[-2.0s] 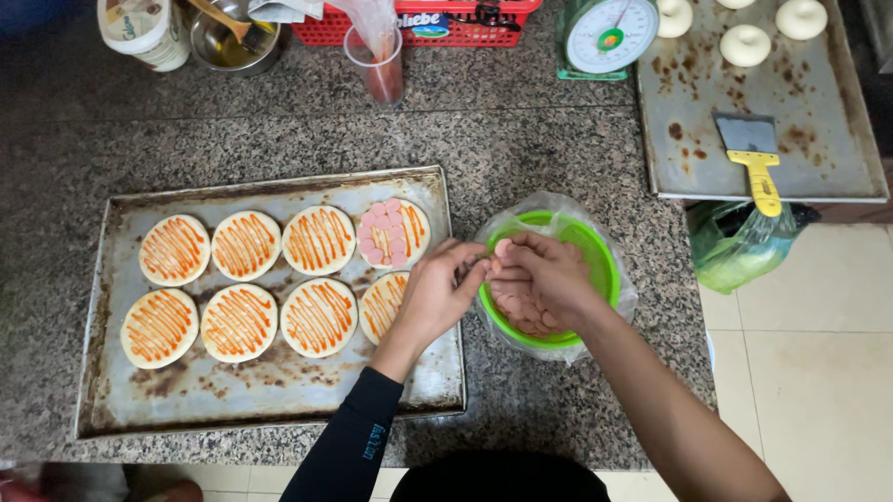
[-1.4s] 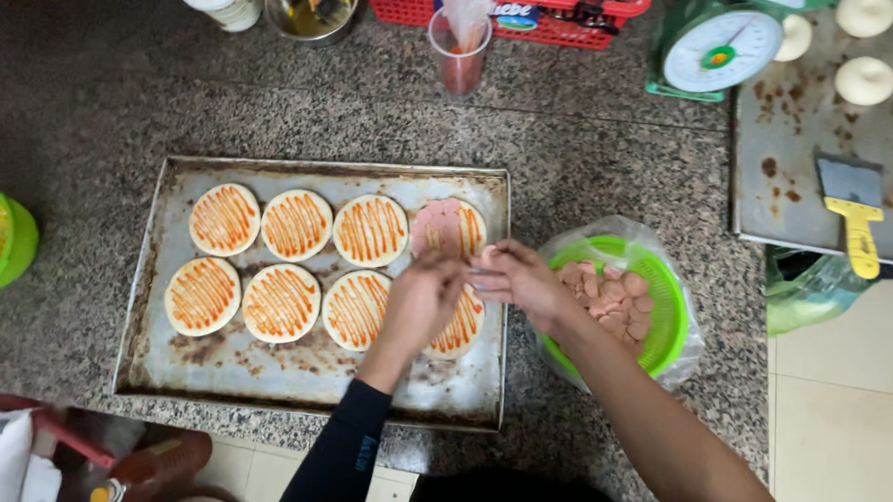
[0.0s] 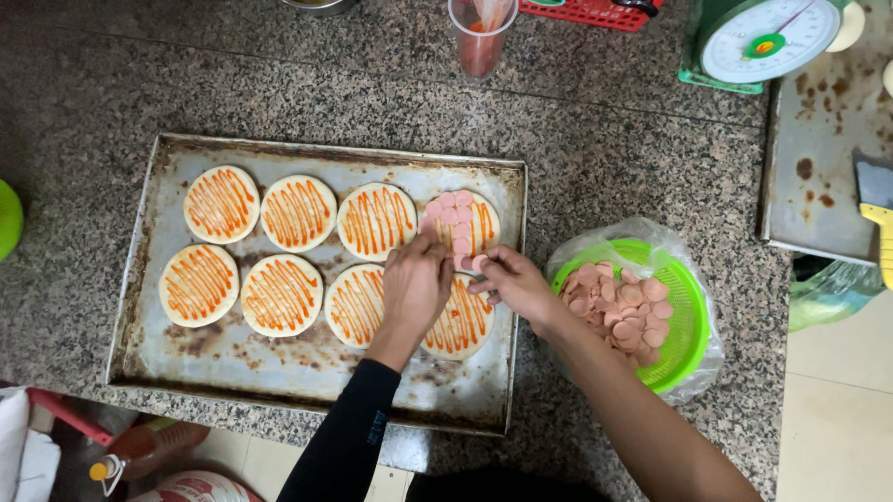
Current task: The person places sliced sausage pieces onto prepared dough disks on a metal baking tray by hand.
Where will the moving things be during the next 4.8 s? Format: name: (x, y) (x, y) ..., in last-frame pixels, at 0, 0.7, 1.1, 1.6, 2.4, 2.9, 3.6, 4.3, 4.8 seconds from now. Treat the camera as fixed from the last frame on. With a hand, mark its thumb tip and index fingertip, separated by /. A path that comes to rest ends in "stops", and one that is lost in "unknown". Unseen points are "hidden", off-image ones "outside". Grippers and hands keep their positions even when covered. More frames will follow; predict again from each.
pink sausage slice: hidden hidden hidden hidden hidden hidden hidden (528, 254) (498, 232)
left hand: (449, 262)/(447, 253) (457, 261)/(459, 251) (444, 230)/(441, 227) (451, 227)/(445, 233) (445, 216)/(447, 207) (570, 301)/(568, 292) (571, 314)/(568, 303) (527, 285)/(531, 265) (426, 233)/(415, 236)
right hand: (483, 261)/(475, 264) (475, 254)/(460, 258) (494, 244)/(481, 244) (493, 248)/(483, 245) (535, 241)/(520, 245) (628, 317)/(629, 281) (631, 283)/(629, 268) (537, 250)/(523, 251) (507, 227)/(500, 230)

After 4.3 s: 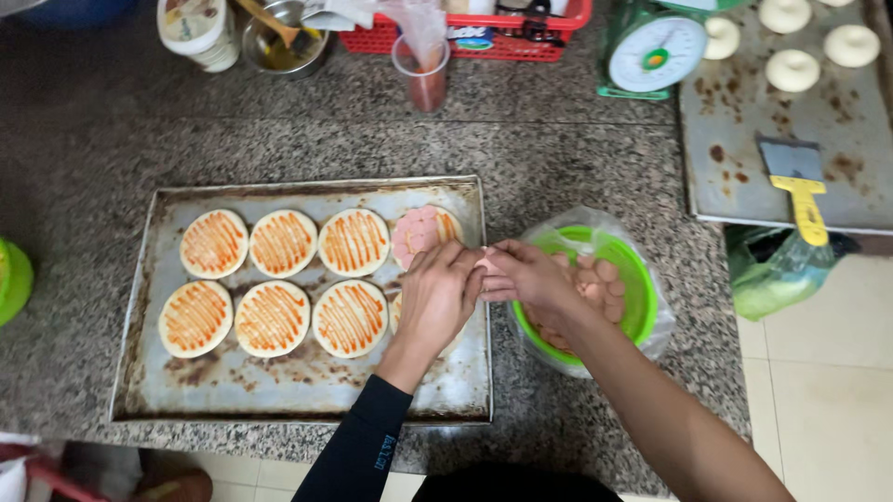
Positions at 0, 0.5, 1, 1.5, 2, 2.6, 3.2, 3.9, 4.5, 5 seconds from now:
pink sausage slice: (487, 257) (462, 244) (458, 241) (429, 234) hidden hidden hidden hidden hidden hidden
pink sausage slice: hidden hidden hidden hidden (447, 237) (428, 244) hidden hidden hidden hidden
left hand: (479, 272)/(481, 255) (395, 247)/(386, 252) (415, 253)/(404, 259) (416, 241)/(414, 237) (397, 238)/(400, 230) (418, 237)/(416, 231) (402, 245)/(396, 253) (432, 243)/(428, 243) (530, 328)/(522, 297) (541, 353)/(527, 331)
right hand: (493, 251)/(483, 255) (469, 238)/(464, 242) (464, 237)/(459, 242) (435, 240)/(434, 238) (450, 241)/(450, 239) (436, 250)/(432, 245) (440, 255)/(436, 254) (538, 261)/(531, 271) (581, 328)/(573, 302) (592, 273)/(580, 269)

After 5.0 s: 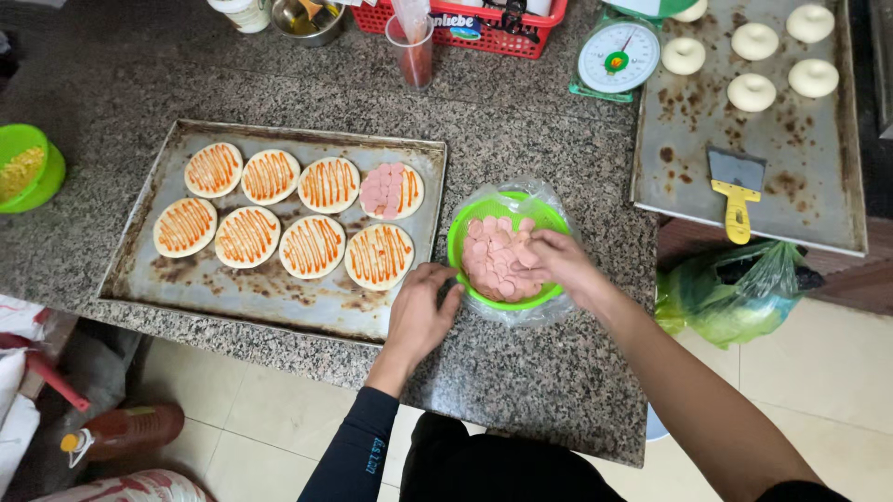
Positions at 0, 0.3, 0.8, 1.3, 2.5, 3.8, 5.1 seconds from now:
small bunch of pink sausage slices: (526, 254) (509, 254) (458, 232) (435, 221) (445, 196) (455, 196) (429, 203)
left hand: (459, 289)/(453, 271) (479, 267)/(478, 248) (446, 230)/(439, 219) (404, 194)/(406, 191) (408, 176)/(401, 179) (414, 187)/(410, 187) (408, 185)/(414, 177)
right hand: (529, 242)/(522, 240) (511, 241)/(500, 240) (466, 217)/(464, 214) (440, 201)/(429, 210) (444, 189)/(441, 192) (459, 175)/(453, 177) (434, 181)/(424, 192)

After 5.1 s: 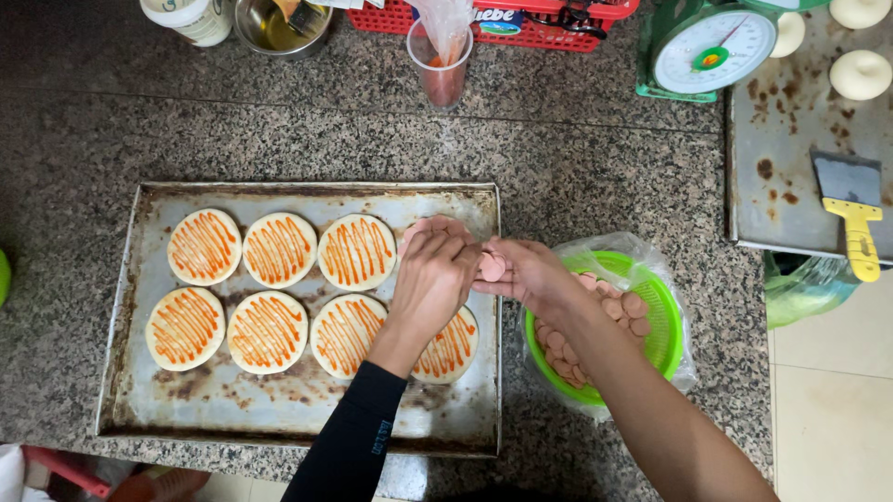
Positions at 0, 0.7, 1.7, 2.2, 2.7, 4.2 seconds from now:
small bunch of pink sausage slices: (490, 266) (496, 265) (493, 265) (514, 244) (517, 248) (507, 252)
left hand: (470, 261)/(476, 248) (478, 265)/(477, 252) (470, 260)/(466, 254) (462, 258)/(458, 266) (462, 257)/(462, 251) (459, 265)/(451, 267)
right hand: (493, 240)/(479, 251) (498, 239)/(480, 237) (487, 248)/(478, 234) (514, 237)/(509, 224) (513, 234)/(508, 231) (511, 242)/(501, 241)

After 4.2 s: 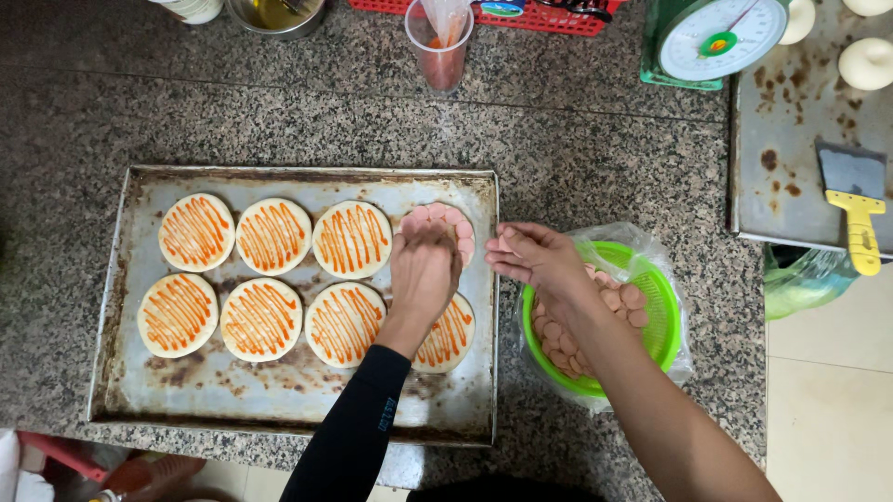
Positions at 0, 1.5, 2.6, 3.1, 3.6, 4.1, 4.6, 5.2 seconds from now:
small bunch of pink sausage slices: (507, 241) (507, 243) (506, 237) (496, 240) (495, 243) (498, 236) (485, 239) (506, 227)
left hand: (457, 254)/(449, 256) (450, 265)/(441, 260) (449, 231)/(446, 230) (447, 219)/(436, 215) (437, 225)/(433, 223) (447, 236)/(443, 234) (461, 234)/(461, 235) (429, 235)/(425, 239)
right hand: (510, 232)/(501, 230) (510, 234)/(503, 236) (504, 231)/(496, 225) (505, 232)/(490, 234) (493, 237)/(480, 230) (505, 229)/(494, 231) (498, 235)/(487, 234) (517, 224)/(509, 221)

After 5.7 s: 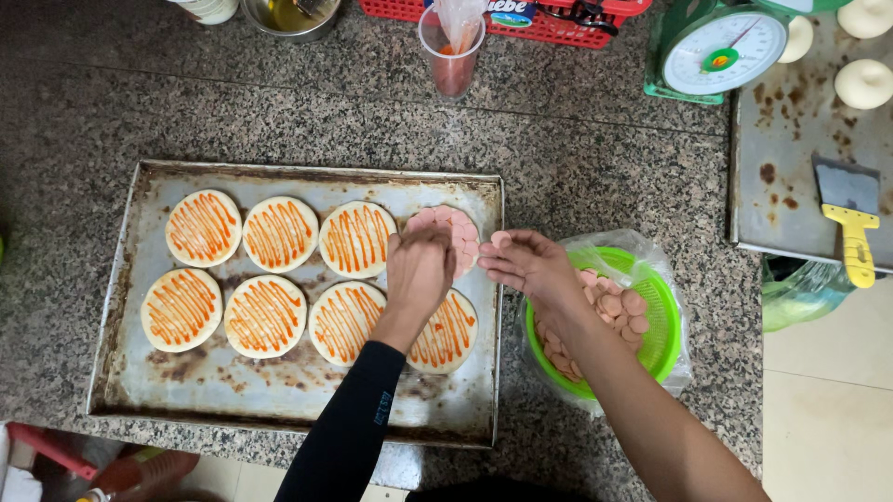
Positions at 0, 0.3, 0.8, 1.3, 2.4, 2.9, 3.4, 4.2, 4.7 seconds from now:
small bunch of pink sausage slices: (501, 240) (492, 250) (434, 288) hidden hidden (436, 283) stops
left hand: (450, 251)/(447, 246) (442, 244)/(438, 249) (417, 297)/(413, 295) (440, 301)/(438, 305) (438, 306)/(442, 294) (540, 338)/(544, 322) (540, 338)/(539, 324) (548, 384)/(547, 351) (545, 387)/(543, 354)
right hand: (505, 240)/(502, 239) (501, 250)/(495, 245) (459, 299)/(452, 292) (494, 269)/(485, 273) (603, 288)/(598, 281) (552, 295)/(572, 256) (559, 287)/(568, 269) (593, 334)/(578, 283) (598, 302)/(590, 293)

